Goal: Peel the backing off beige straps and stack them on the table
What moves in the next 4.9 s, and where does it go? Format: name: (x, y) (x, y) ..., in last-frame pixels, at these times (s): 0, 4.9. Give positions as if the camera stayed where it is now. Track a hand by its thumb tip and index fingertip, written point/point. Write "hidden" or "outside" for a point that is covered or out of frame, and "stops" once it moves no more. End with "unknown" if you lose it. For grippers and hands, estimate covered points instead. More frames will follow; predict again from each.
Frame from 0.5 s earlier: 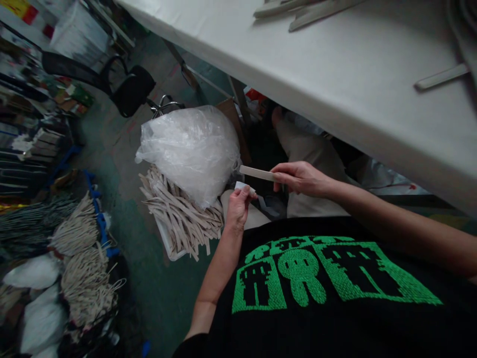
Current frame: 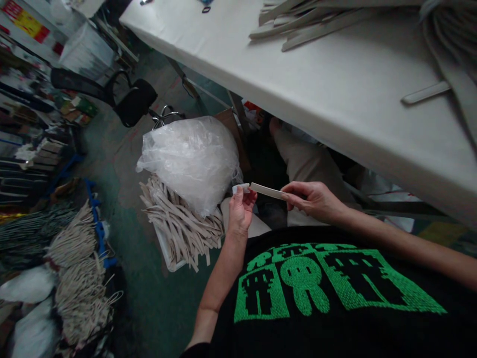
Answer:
beige strap: (276, 194) (253, 216)
clear plastic sleeve: (240, 189) (239, 205)
left hand: (239, 184)/(246, 189) (190, 174)/(196, 167)
right hand: (281, 196)/(281, 200) (304, 228)/(306, 231)

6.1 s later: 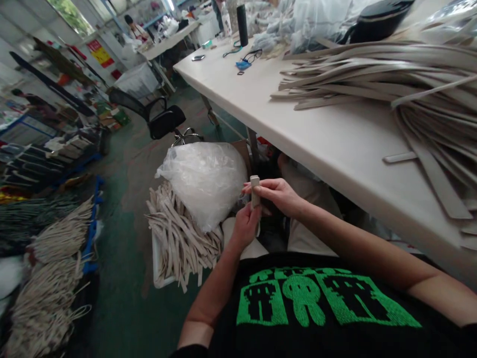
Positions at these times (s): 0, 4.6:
right hand: (252, 187)/(243, 191) (413, 63)/(376, 84)

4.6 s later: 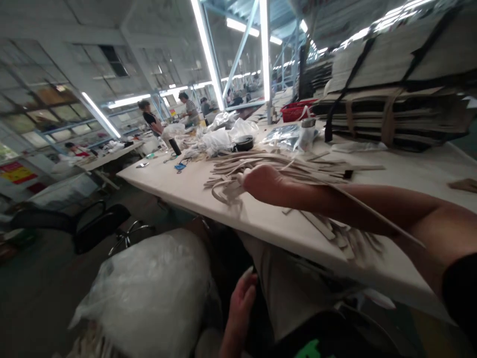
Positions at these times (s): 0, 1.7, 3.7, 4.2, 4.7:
handful of beige straps: (250, 182) (245, 313) (250, 295) (251, 299) (246, 304)
beige strap: hidden hidden (256, 307) (259, 312) (256, 319)
right hand: (251, 179)/(246, 185) (245, 336)/(243, 350) (241, 302)/(245, 306) (242, 309)/(244, 310) (240, 318)/(241, 320)

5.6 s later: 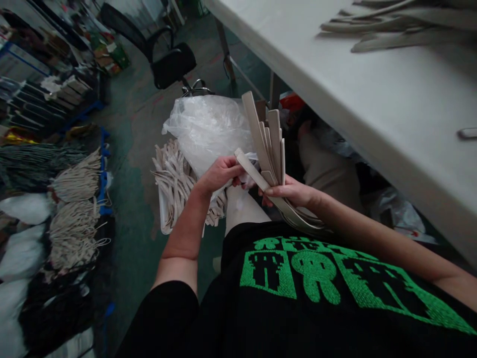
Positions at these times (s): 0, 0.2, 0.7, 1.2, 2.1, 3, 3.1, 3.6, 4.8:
handful of beige straps: (273, 171) (273, 173) (286, 167) (298, 151) (295, 150) (323, 170) (326, 191) (307, 194) (322, 189)
clear plastic sleeve: (244, 179) (248, 175) (265, 186) (277, 184) (284, 192) (265, 182) (260, 179) (265, 178) (276, 185)
beige strap: (265, 185) (262, 186) (274, 179) (285, 167) (284, 163) (307, 179) (306, 196) (296, 195) (305, 205)
left hand: (253, 169)/(244, 175) (253, 157)/(249, 162) (235, 157)/(230, 168) (287, 265)/(291, 239) (287, 208)/(281, 204) (269, 177)/(265, 182) (263, 174)/(262, 178) (270, 175)/(267, 179) (279, 182)/(278, 188)
right hand: (265, 196)/(259, 194) (268, 199)/(259, 196) (275, 189)/(270, 189) (280, 170)/(275, 172) (279, 170)/(280, 171) (306, 187)/(306, 191) (313, 207)/(315, 215) (306, 206)/(309, 213) (312, 210)/(309, 213)

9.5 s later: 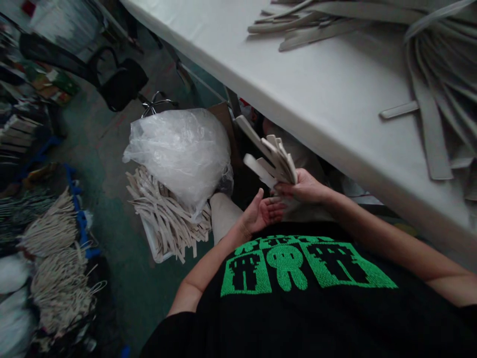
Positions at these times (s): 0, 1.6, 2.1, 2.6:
clear plastic sleeve: hidden (248, 222) (242, 224) (236, 226)
beige strap: hidden (252, 206) (246, 206) (241, 207)
left hand: (265, 189)/(280, 201) (267, 196)/(264, 201) (267, 201)/(265, 208) (245, 197)/(251, 204)

